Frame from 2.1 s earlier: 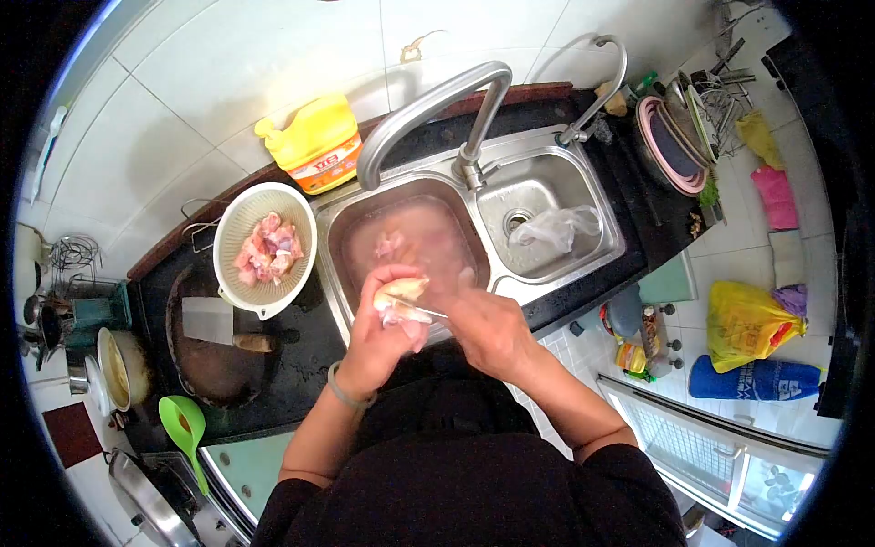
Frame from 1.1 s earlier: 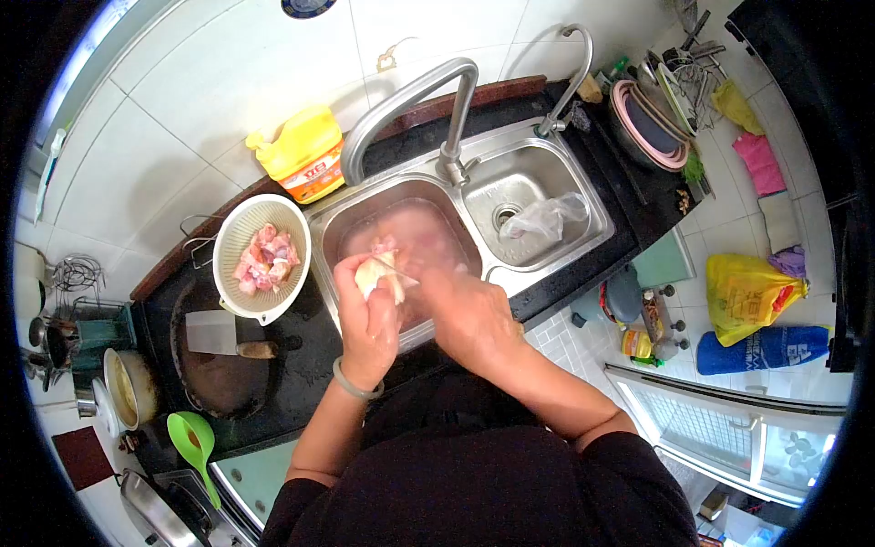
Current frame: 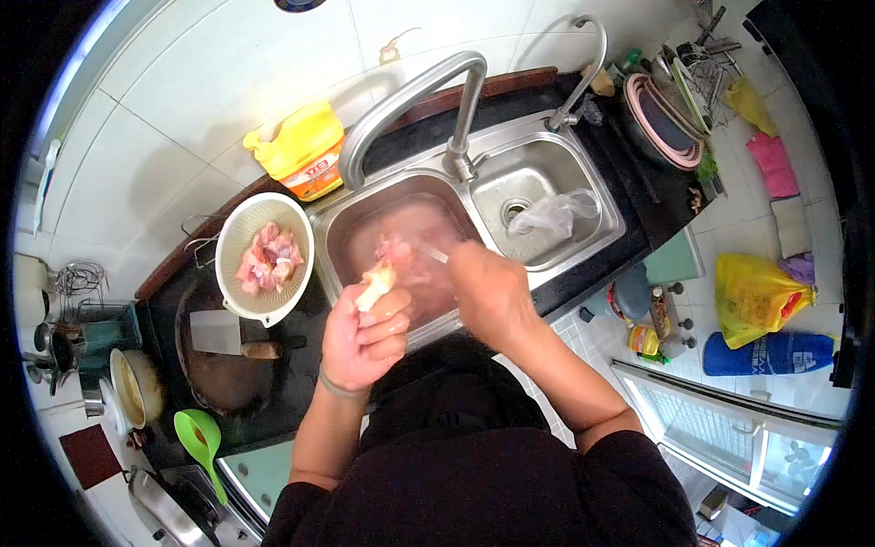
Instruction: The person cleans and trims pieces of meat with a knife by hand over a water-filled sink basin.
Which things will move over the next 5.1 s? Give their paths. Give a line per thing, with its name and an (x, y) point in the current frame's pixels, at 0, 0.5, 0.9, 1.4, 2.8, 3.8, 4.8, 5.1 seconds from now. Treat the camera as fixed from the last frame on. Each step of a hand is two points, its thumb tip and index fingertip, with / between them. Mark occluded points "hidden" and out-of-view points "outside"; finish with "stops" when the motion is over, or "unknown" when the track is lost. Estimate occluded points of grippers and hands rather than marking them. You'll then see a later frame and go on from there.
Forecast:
small knife with wooden handle: (437, 256) (490, 258) (499, 284) (500, 295) (448, 285) (426, 312) (481, 276) (485, 276)
small meat piece with yellowish skin: (377, 283) (289, 278) (284, 289) stops
meat chunk with yellow skin and white fat: hidden hidden hidden hidden (398, 299) (395, 312) (403, 291) (415, 293)
left hand: (369, 284)/(400, 247) (290, 274)/(288, 268) (342, 234)/(344, 230) (409, 225)/(394, 224) (417, 308)/(403, 285) (416, 324)/(407, 306) (383, 294)/(408, 268) (429, 324)/(418, 268)
right hand: (462, 271)/(449, 252) (491, 272)/(482, 247) (494, 295)/(492, 289) (495, 303)/(495, 295) (461, 294)/(456, 281) (448, 318)/(441, 313) (487, 294)/(475, 293) (489, 296)/(481, 295)

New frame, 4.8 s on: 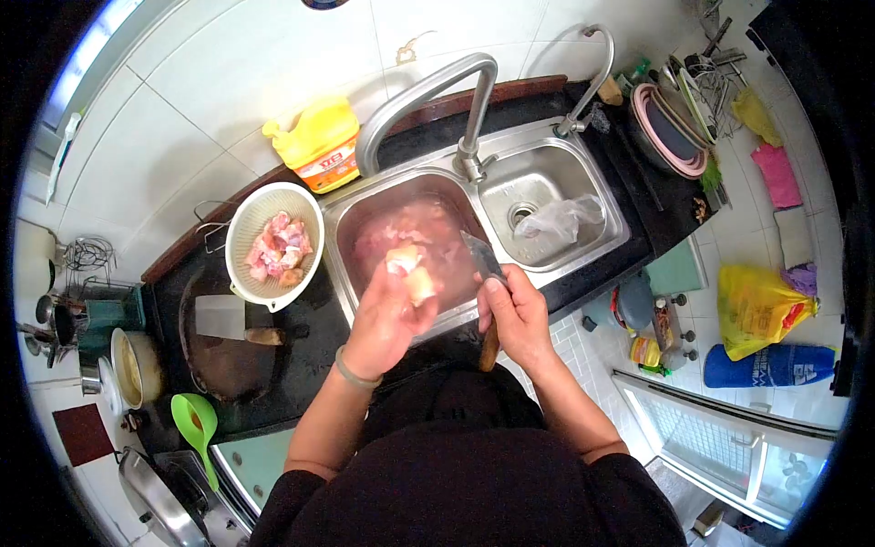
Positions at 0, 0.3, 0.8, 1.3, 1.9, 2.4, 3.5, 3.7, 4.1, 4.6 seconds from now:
small knife with wooden handle: (485, 263) (489, 263) (458, 285) (442, 308) (450, 313) (480, 289) (470, 283) (462, 295) (483, 248) (469, 274)
meat chunk with yellow skin and white fat: (410, 272) (421, 275) (428, 279) (424, 289) (428, 289) (430, 293) (426, 289) (427, 282) (438, 299) (447, 296)
left hand: (390, 273)/(416, 252) (434, 304)/(425, 252) (418, 286)/(432, 251) (444, 302)/(437, 281) (451, 310)/(442, 291) (450, 310)/(443, 282) (448, 303)/(442, 276) (450, 305)/(442, 272) (461, 314)/(445, 293) (461, 311)/(453, 277)
right hand: (491, 280)/(479, 279) (493, 281)/(485, 281) (466, 300)/(461, 297) (466, 318)/(462, 310) (484, 315)/(479, 311) (500, 300)/(502, 298) (482, 305)/(484, 300) (471, 310)/(476, 305) (497, 269)/(499, 263) (462, 302)/(464, 290)

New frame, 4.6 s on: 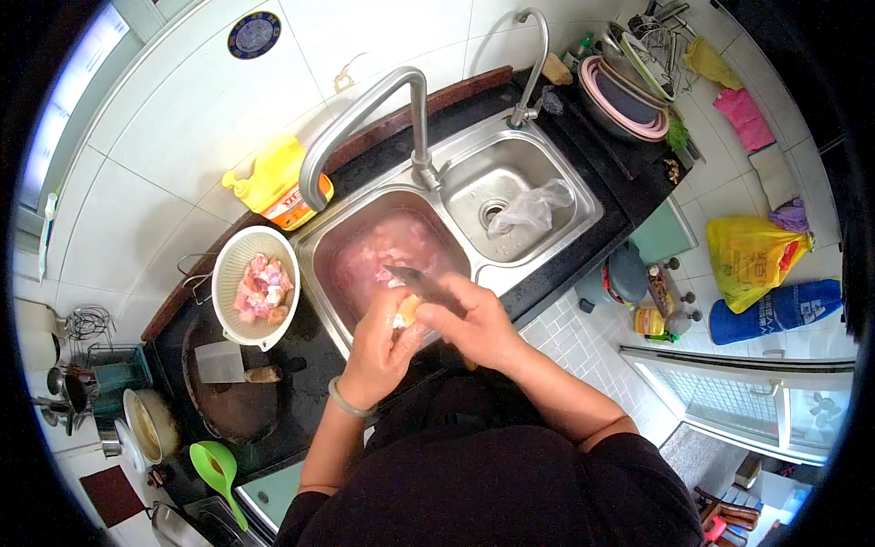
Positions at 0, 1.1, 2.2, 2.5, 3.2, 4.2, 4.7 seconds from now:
small knife with wooden handle: (424, 286) (417, 332) (453, 155) (451, 171) hidden (447, 201) (473, 257)
meat chunk with yellow skin and white fat: (406, 310) (401, 312) (344, 236) (355, 235) (328, 250) (343, 253) (274, 285)
left hand: (423, 322)/(409, 292) (393, 325)/(396, 306) (306, 209)/(339, 208) (326, 207)/(349, 204) (298, 232)/(313, 231) (307, 237)/(310, 232) (336, 260)/(330, 244)
right hand: (421, 314)/(423, 302) (437, 318)/(442, 317) (443, 158)/(443, 160) (445, 178)/(443, 175) (334, 233)/(338, 229) (446, 170)/(447, 172) (467, 261)/(475, 264)

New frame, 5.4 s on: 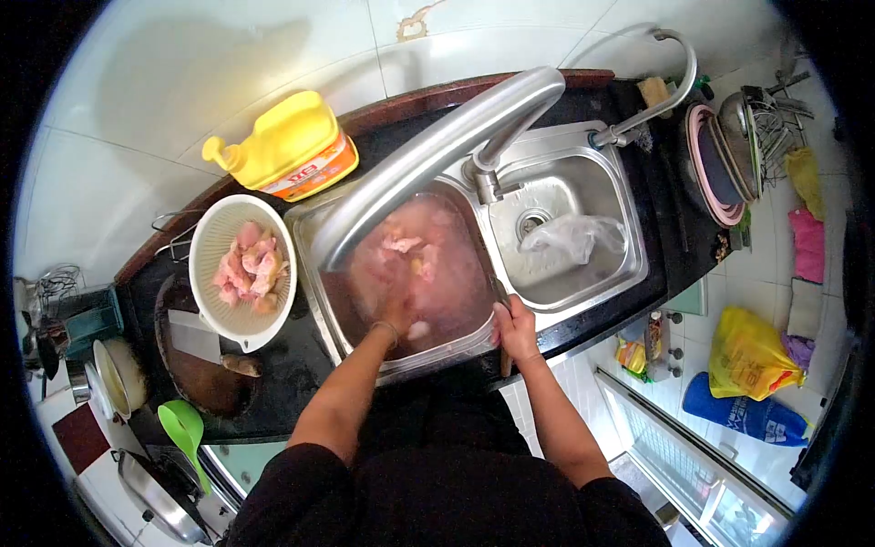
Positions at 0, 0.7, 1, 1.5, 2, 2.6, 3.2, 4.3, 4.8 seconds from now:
small knife with wooden handle: (503, 302) (504, 299) (505, 297) (502, 297) (413, 290) (446, 340) (476, 330) (461, 360) (488, 375)
large pink meat piece with skin: hidden hidden (426, 285) (416, 329) (410, 372) (404, 361) (426, 359) (414, 389) (382, 396)
left hand: (417, 303)/(411, 283) (446, 298)/(452, 284) (433, 315)/(441, 294) (404, 340)/(421, 309) (404, 375)/(419, 357) (392, 366)/(402, 340) (426, 371)/(422, 327) (426, 410)/(412, 368) (398, 404)/(406, 367)
right hand: (495, 304)/(497, 306) (497, 304)/(500, 308) (498, 304)/(500, 308) (495, 302)/(497, 308) (400, 319)/(399, 287) (410, 366)/(411, 333) (463, 329)/(446, 337) (433, 387)/(424, 351) (480, 385)/(468, 359)

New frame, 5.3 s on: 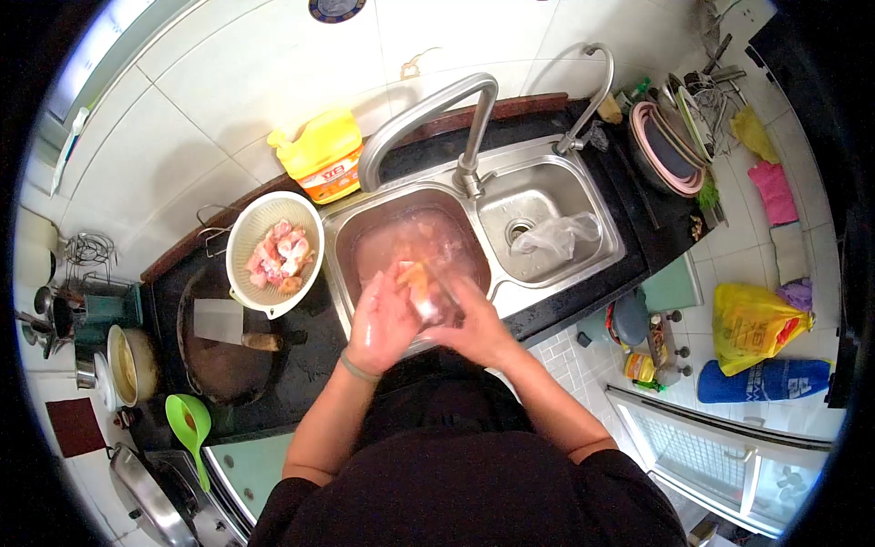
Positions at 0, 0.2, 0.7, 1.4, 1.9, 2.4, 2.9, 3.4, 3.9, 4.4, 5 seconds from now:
small knife with wooden handle: (444, 291) (458, 286) (479, 275) (456, 328) (473, 283) (455, 304) (448, 317) (458, 290) (487, 269) (448, 306) (490, 272)
large pink meat piece with skin: (421, 290) (428, 281) (417, 283) (435, 305) (456, 327) (446, 317) (440, 333) (440, 321) (441, 315) (441, 313) (441, 306)
left hand: (381, 274)/(412, 255) (412, 285)/(415, 253) (417, 292)/(419, 261) (453, 333)/(437, 269) (462, 332)/(450, 284) (434, 301)/(451, 293) (430, 307)/(450, 297) (425, 298)/(446, 288) (426, 299)/(445, 285) stops
right hand: (432, 313)/(440, 271) (430, 314)/(437, 284) (476, 298)/(472, 284) (449, 338)/(434, 312) (458, 296)/(457, 289) (463, 317)/(465, 301) (452, 321)/(458, 306) (457, 302)/(468, 284) (488, 284)/(498, 279) (473, 317)/(468, 306) (493, 295)/(499, 287)

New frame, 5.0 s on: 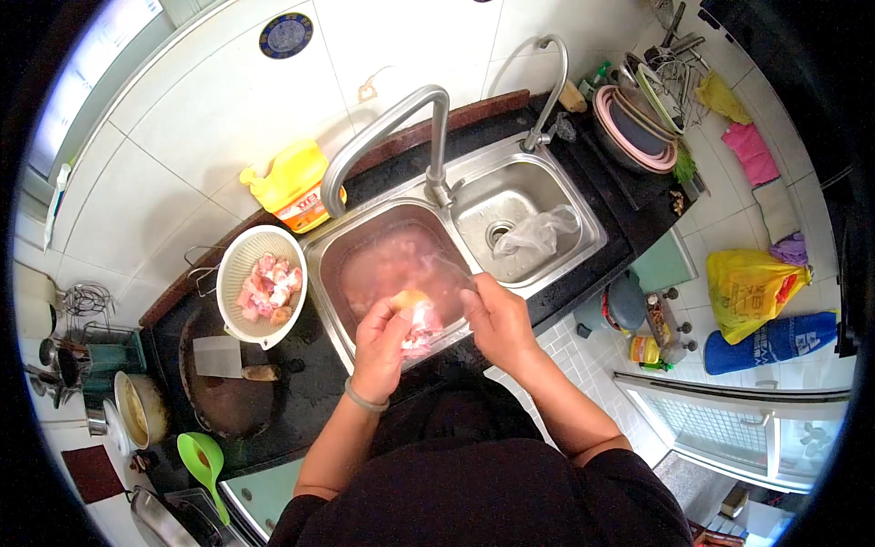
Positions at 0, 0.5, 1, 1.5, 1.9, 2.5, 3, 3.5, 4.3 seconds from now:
small knife with wooden handle: (459, 278) (411, 315) (434, 305) (445, 293) (451, 277) (446, 288) (424, 321) stops
large pink meat piece with skin: (417, 317) (410, 322) (431, 340) (424, 335) (422, 344) (421, 338) (424, 336) (408, 311) (413, 331)
left hand: (407, 310)/(416, 300) (403, 314)/(406, 310) (431, 319)/(429, 311) (435, 337)/(435, 323) (424, 330)/(425, 313) (417, 329)/(429, 308) (416, 325)/(427, 300) (411, 323)/(415, 303) (403, 321)/(416, 295)
right hand: (465, 300)/(470, 292) (434, 331)/(429, 318) (425, 325)/(428, 307) (430, 310)/(434, 308) (452, 297)/(451, 297) (464, 305)/(457, 297) (442, 328)/(442, 322) (456, 331)/(453, 328) (453, 325)/(451, 320)

